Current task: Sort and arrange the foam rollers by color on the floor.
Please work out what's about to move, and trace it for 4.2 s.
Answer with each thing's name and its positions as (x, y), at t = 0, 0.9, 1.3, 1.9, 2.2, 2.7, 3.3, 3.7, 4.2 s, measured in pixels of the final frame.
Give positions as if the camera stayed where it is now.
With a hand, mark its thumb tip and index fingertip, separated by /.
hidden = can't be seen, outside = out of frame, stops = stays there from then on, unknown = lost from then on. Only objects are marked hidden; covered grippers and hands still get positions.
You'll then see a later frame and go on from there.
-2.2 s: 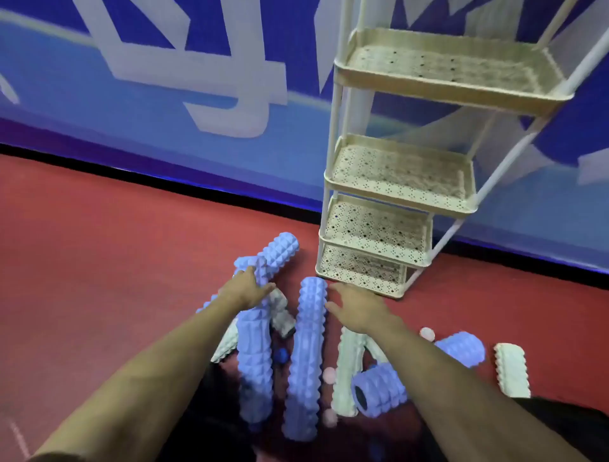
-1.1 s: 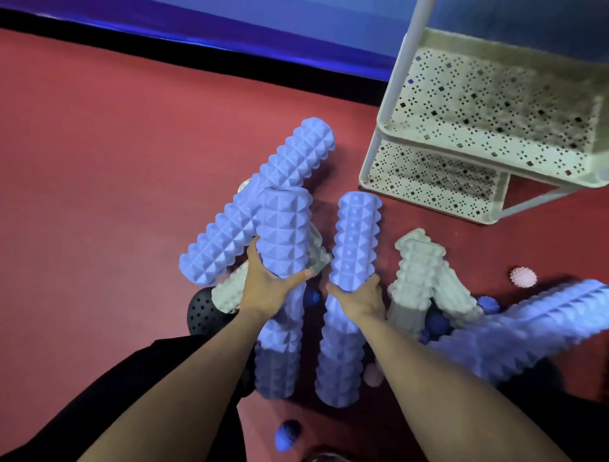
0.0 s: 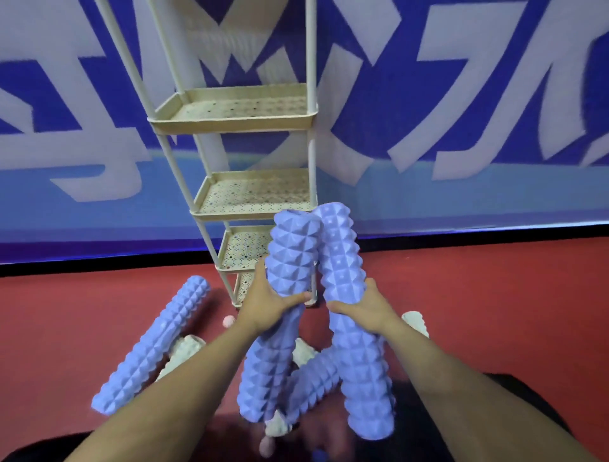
blue foam roller: (280, 314) (391, 254) (378, 269) (369, 291) (384, 274) (398, 253) (387, 266) (389, 261) (389, 261)
blue foam roller: (354, 319) (446, 306) (435, 295) (398, 298) stops
blue foam roller: (314, 381) (314, 381) (314, 381) (314, 381) (314, 381) (314, 381) (347, 344) (355, 325) (373, 302)
left hand: (311, 295)/(284, 257) (399, 245)/(377, 233) (385, 255)/(375, 252) (368, 268)/(357, 279) (371, 253)/(369, 265) (369, 299)/(360, 292) (361, 336)/(353, 323) (375, 322)/(360, 306) (383, 312)/(376, 283)
right hand: (329, 305)/(355, 289) (433, 295)/(453, 289) (412, 290)/(424, 283) (392, 283)/(392, 276) (378, 268)/(372, 272) (387, 268)/(387, 245) (385, 276)/(385, 263) (371, 288)/(371, 284) (380, 302)/(367, 279)

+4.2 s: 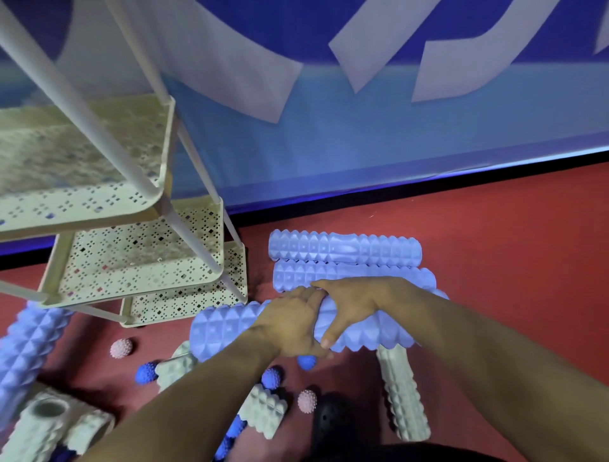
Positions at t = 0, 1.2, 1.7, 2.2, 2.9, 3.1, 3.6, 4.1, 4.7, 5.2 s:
blue foam roller: (319, 324) (347, 251) stops
blue foam roller: (21, 362) (21, 362) (21, 362) (21, 362) outside outside outside outside (359, 315) (354, 325)
left hand: (331, 352)/(323, 292) (257, 322)/(254, 297) (200, 348)/(195, 323) outside outside outside outside outside (150, 396)/(154, 321) (225, 336)/(222, 306)
right hand: (325, 345)/(308, 289) (340, 259)/(337, 237) (256, 328)/(259, 299) (92, 404)/(106, 364) (49, 419)/(68, 381) (36, 421)/(57, 381) outside outside (326, 359)/(334, 281) (330, 351)/(338, 306)

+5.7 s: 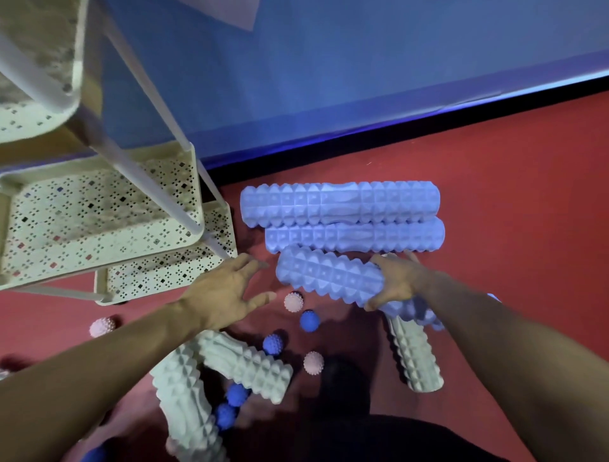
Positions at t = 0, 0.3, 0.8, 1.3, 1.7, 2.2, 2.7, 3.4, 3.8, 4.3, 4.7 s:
blue foam roller: (385, 288) (385, 286) (361, 271) (361, 266) (351, 281) (353, 269) (352, 283) stops
left hand: (277, 292)/(270, 261) (285, 289)/(276, 260) (278, 286)/(270, 260) (265, 287)/(257, 263) (263, 298)/(255, 271) (268, 291)/(263, 266) (214, 302)/(198, 261) unknown
right hand: (363, 308)/(369, 274) (357, 305)/(362, 274) (345, 295)/(342, 259) (354, 283)/(348, 244) (361, 293)/(361, 263) (352, 286)/(357, 261) (316, 278)/(313, 236) unknown

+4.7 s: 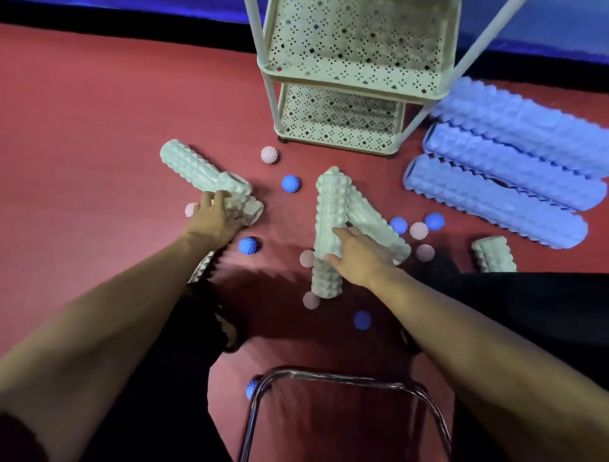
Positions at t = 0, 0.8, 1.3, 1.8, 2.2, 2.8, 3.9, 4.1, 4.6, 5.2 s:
white foam roller: (215, 229) (224, 211) (345, 176) (608, 169) outside (507, 285) (500, 290) (505, 290) (507, 281) (507, 281)
left hand: (246, 221)/(227, 199) (250, 202)/(222, 190) (434, 150)/(377, 164) outside outside (496, 222)/(490, 232) (479, 221)/(468, 224) (474, 224)/(464, 228) (386, 205)/(373, 199) (342, 236)/(328, 234)
right hand: (328, 252)/(336, 227) (323, 227)/(348, 208) (395, 176)/(396, 156) outside outside (502, 293)/(512, 285) (494, 275)/(507, 292) (499, 279)/(516, 291) (515, 237)/(514, 220) (370, 231)/(378, 213)

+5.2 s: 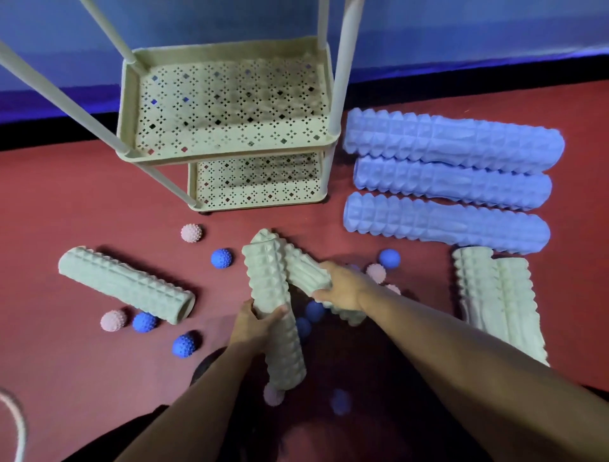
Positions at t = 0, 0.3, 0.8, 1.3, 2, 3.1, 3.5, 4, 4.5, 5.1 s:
white foam roller: (127, 285) (127, 285) (127, 285) (127, 285) (127, 285) (127, 285) (127, 285) (132, 284) (142, 285) (77, 312)
white foam roller: (274, 314) (274, 310) (322, 298) (396, 291) (438, 282) (512, 309) hidden hidden hidden hidden
white foam roller: (312, 277) (310, 276) (396, 260) (463, 304) (460, 312) stops
left hand: (285, 308)/(271, 308) (288, 304)/(276, 306) (336, 277)/(327, 275) (411, 276)/(404, 273) (444, 262)/(430, 279) (346, 238)/(347, 240) (164, 271)/(168, 274) (139, 280)/(138, 299) (139, 276)/(150, 288) outside/(82, 314)
right hand: (314, 295)/(322, 269) (302, 291)/(320, 267) (374, 263)/(388, 246) (445, 313)/(473, 302) (438, 264)/(424, 267) (446, 269)/(459, 248) (276, 264)/(281, 241) (193, 287)/(201, 257) (174, 279)/(188, 249) (65, 366)/(102, 224)

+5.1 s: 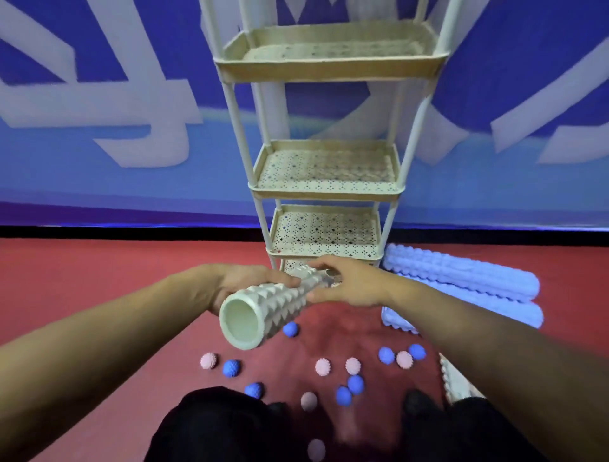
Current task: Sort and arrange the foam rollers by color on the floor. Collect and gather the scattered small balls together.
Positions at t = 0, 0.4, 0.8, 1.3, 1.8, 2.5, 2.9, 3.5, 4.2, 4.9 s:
white foam roller: (276, 305) (460, 348) (587, 358) (553, 411) (547, 415) (544, 405) (541, 398) stops
left hand: (297, 291)/(290, 300) (447, 345)/(429, 318) (466, 284)/(451, 275) (403, 288)/(400, 291) (395, 301)/(394, 303) (354, 348)/(348, 339) (343, 373)/(339, 366) (424, 308)/(415, 302) (474, 353)/(451, 334) (285, 415)/(281, 412)
right hand: (307, 301)/(308, 269) (435, 355)/(413, 299) (544, 373)/(543, 339) (521, 389)/(553, 405) (515, 384)/(536, 393) (382, 348)/(381, 332) (375, 382)/(373, 368) (507, 344)/(504, 331) (541, 383)/(523, 351) (344, 433)/(344, 416)

